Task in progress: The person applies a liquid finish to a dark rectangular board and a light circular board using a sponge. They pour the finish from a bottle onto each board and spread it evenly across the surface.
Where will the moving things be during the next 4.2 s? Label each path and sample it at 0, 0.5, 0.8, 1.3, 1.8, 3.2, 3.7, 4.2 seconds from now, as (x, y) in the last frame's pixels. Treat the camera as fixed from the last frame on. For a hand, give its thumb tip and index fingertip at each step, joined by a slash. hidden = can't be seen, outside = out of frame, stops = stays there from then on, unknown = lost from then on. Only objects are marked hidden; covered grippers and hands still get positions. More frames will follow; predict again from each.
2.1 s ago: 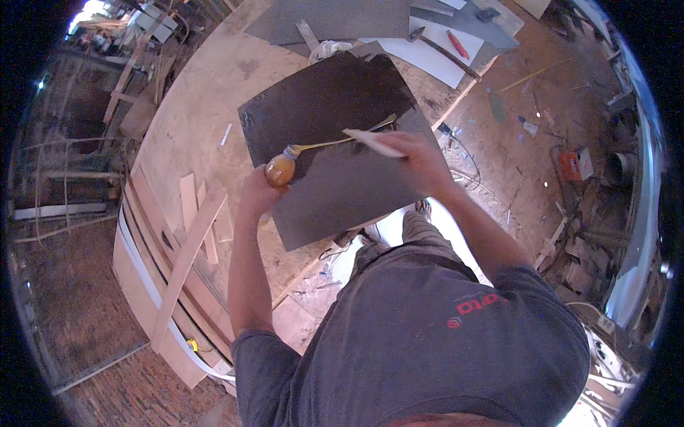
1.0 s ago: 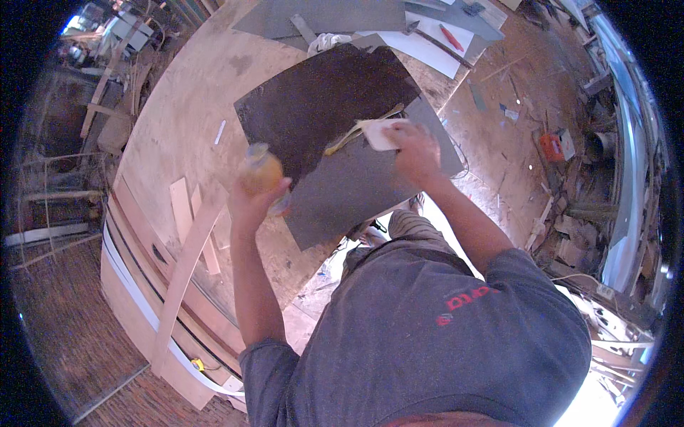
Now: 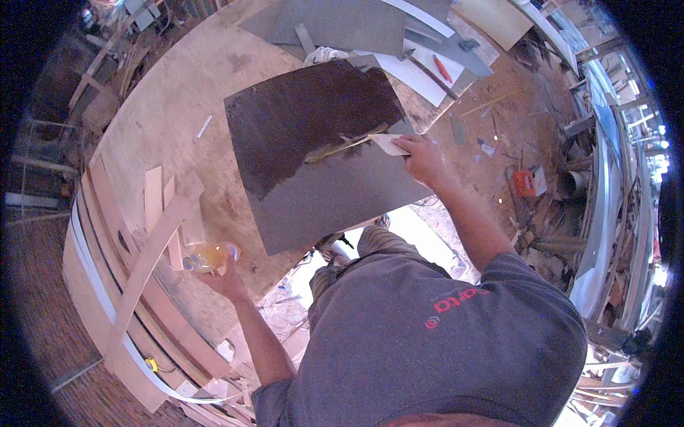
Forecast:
flat pale spreader: (390, 144) (380, 134) (373, 125) (408, 185) (385, 117) (411, 131) (397, 121) (376, 136)
left hand: (228, 252)/(193, 263) (375, 231)/(362, 203) (372, 225)/(365, 202) (371, 223)/(366, 202) (371, 225)/(365, 204) (372, 228)/(366, 205) (377, 224)/(369, 203) (335, 227)/(303, 209)
right hand: (411, 155)/(396, 142) (399, 138)/(382, 131) (391, 128)/(375, 123) (424, 189)/(415, 188) (404, 120)/(390, 112) (426, 120)/(415, 120) (413, 130)/(405, 125) (393, 146)/(387, 139)

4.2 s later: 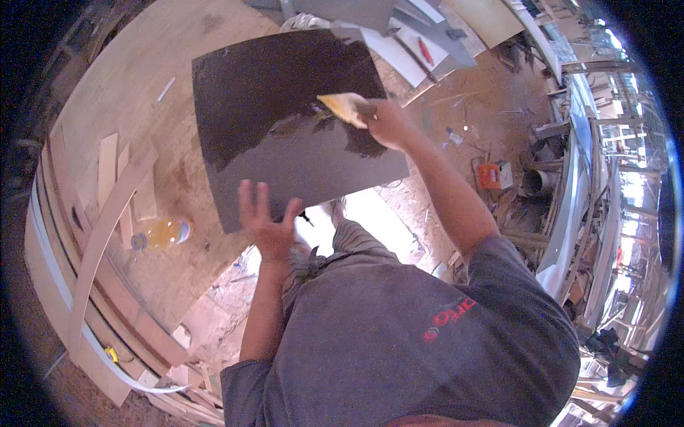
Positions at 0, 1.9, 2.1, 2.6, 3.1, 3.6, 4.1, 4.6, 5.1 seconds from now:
flat pale spreader: (346, 108) (355, 114) (352, 119) (317, 152) (305, 112) (296, 157) (289, 104) (295, 209) (280, 126)
dark rectangular sheet: (296, 123) (293, 132) (292, 132) (290, 129) (289, 127) (286, 127) (286, 130) (286, 127) (281, 124)
left hand: (296, 204)/(261, 183) (237, 216)/(215, 219) (238, 213)/(212, 215) (245, 208)/(225, 208) (240, 208)/(232, 205) (235, 209)/(232, 207) (236, 222)/(236, 224) (236, 222)/(236, 221) (243, 226)/(243, 222)
right hand: (365, 120)/(358, 113) (382, 122)/(368, 114) (373, 132)/(366, 127) (346, 167)/(330, 154) (334, 123)/(321, 117) (326, 169)/(312, 160) (313, 110)/(301, 102) (320, 204)/(309, 202) (294, 138)/(293, 131)

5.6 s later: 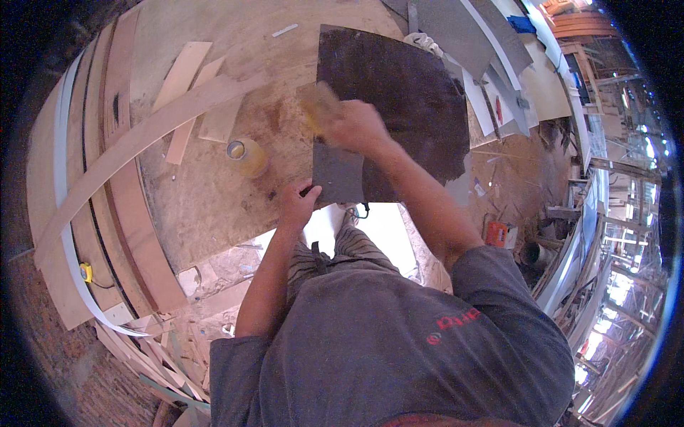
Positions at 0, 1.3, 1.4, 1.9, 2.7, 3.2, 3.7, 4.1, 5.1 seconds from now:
flat pale spreader: (318, 106) (360, 122) (344, 115) (322, 96) (395, 207) (398, 107) (395, 196) (434, 143) (429, 193)
dark rectangular sheet: (388, 115) (386, 117) (388, 117) (385, 114) (388, 120) (385, 121) (385, 122) stops
left hand: (318, 187)/(313, 181) (304, 179)/(305, 173) (304, 179)/(305, 174) (307, 178)/(306, 176) (302, 178)/(300, 176) (296, 178)/(296, 179) (294, 175)/(292, 171) stops
right hand: (335, 122)/(339, 119) (387, 134)/(372, 123) (371, 122)/(355, 113) (346, 111)/(339, 105) (415, 201)/(404, 194) (415, 119)/(406, 108) (418, 199)/(407, 195) (446, 156)/(443, 148) (445, 203)/(438, 195)

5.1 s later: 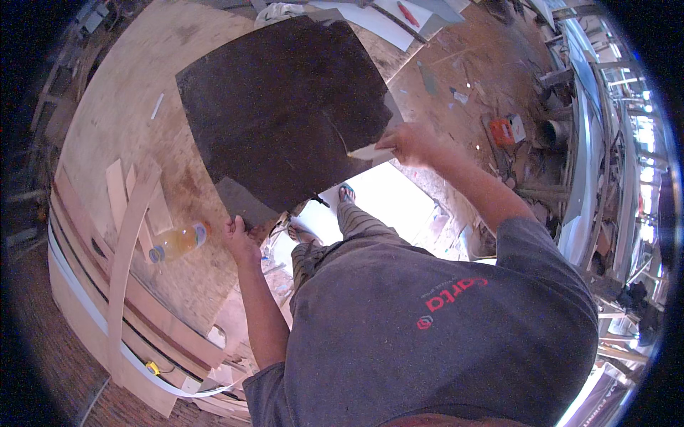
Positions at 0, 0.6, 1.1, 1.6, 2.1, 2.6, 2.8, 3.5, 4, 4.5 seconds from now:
flat pale spreader: (370, 152) (368, 91) (368, 116) (361, 179) (221, 165) (211, 134) (213, 142) (305, 207) (326, 111) (302, 144)
dark rectangular sheet: (289, 117) (293, 115) (288, 117) (290, 118) (281, 113) (275, 111) (278, 110) (285, 116) stops
left hand: (237, 216)/(235, 215) (235, 217)/(234, 215) (237, 218)/(236, 215) (241, 213)/(240, 211) (243, 219)/(246, 215) (248, 217)/(251, 213) (250, 216)/(251, 211) (248, 216)/(248, 211) (242, 209)/(239, 202) (244, 210)/(238, 203)
right hand: (393, 151)/(381, 146) (388, 94)/(377, 87) (390, 123)/(381, 118) (381, 180)/(380, 176) (246, 160)/(231, 156) (231, 129)/(224, 128) (235, 136)/(230, 136) (327, 197)/(318, 198) (346, 119)/(340, 110) (333, 152)/(325, 148)

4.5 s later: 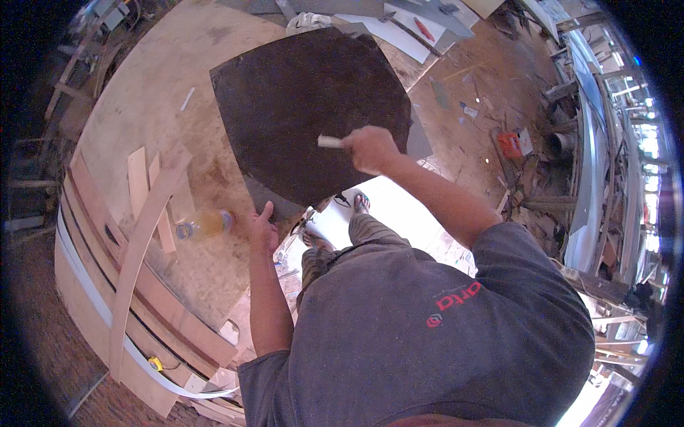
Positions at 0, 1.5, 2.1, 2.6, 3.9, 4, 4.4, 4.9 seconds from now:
flat pale spreader: (332, 142) (432, 115) (253, 62) (248, 49) (206, 102) (217, 86) (377, 54) (518, 121)
dark rectangular sheet: (315, 117) (325, 118) (295, 123) (283, 121) (280, 133) (287, 133) (294, 124) (343, 94)
left hand: (271, 202)/(265, 196) (287, 220)/(279, 204) (296, 212)/(283, 199) (303, 212)/(278, 198) (302, 212)/(277, 195) (302, 211)/(276, 193) (294, 205)/(298, 200) (267, 155)/(280, 134)
right hand: (362, 151)/(354, 147) (436, 122)/(434, 118) (266, 64)/(260, 60) (257, 56)/(262, 51) (213, 97)/(218, 92) (222, 84)/(224, 81) (385, 49)/(380, 48) (526, 129)/(523, 122)

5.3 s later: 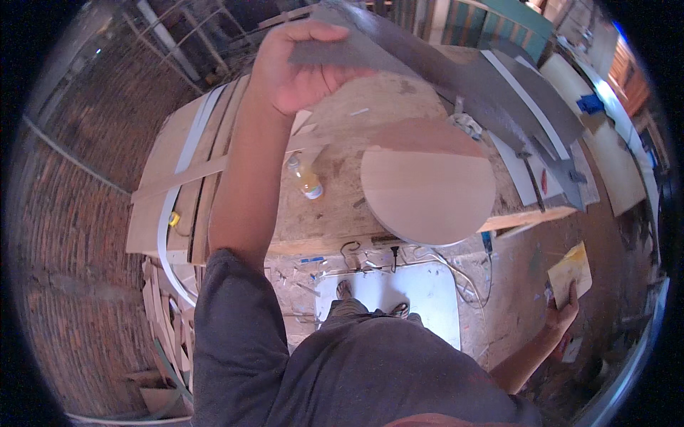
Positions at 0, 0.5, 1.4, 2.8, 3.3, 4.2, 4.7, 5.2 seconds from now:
plastic bottle of amber liquid: (306, 178) (306, 178) (306, 178) (306, 178) (316, 173) (428, 133) (425, 132) (418, 132)
flat pale spreader: (570, 274) (554, 244) (483, 196) (367, 190) (445, 210) (525, 271) (525, 264) (524, 264)
dark rectangular sheet: (438, 69) (253, 36) (210, 167) (241, 137) stops
left hand: (322, 29)/(349, 27) (132, 83)/(148, 62) (207, 211)/(211, 211) (297, 215)/(284, 204) (332, 187)/(325, 174) (416, 141)/(418, 136) (408, 143)/(413, 134) (405, 139)/(409, 133)
right hand: (573, 285)/(570, 279) (555, 258)/(555, 251) (479, 206)/(483, 202) (365, 203)/(368, 204) (446, 224)/(448, 222) (527, 281)/(527, 284) (526, 272)/(526, 274) (525, 273)/(525, 274)

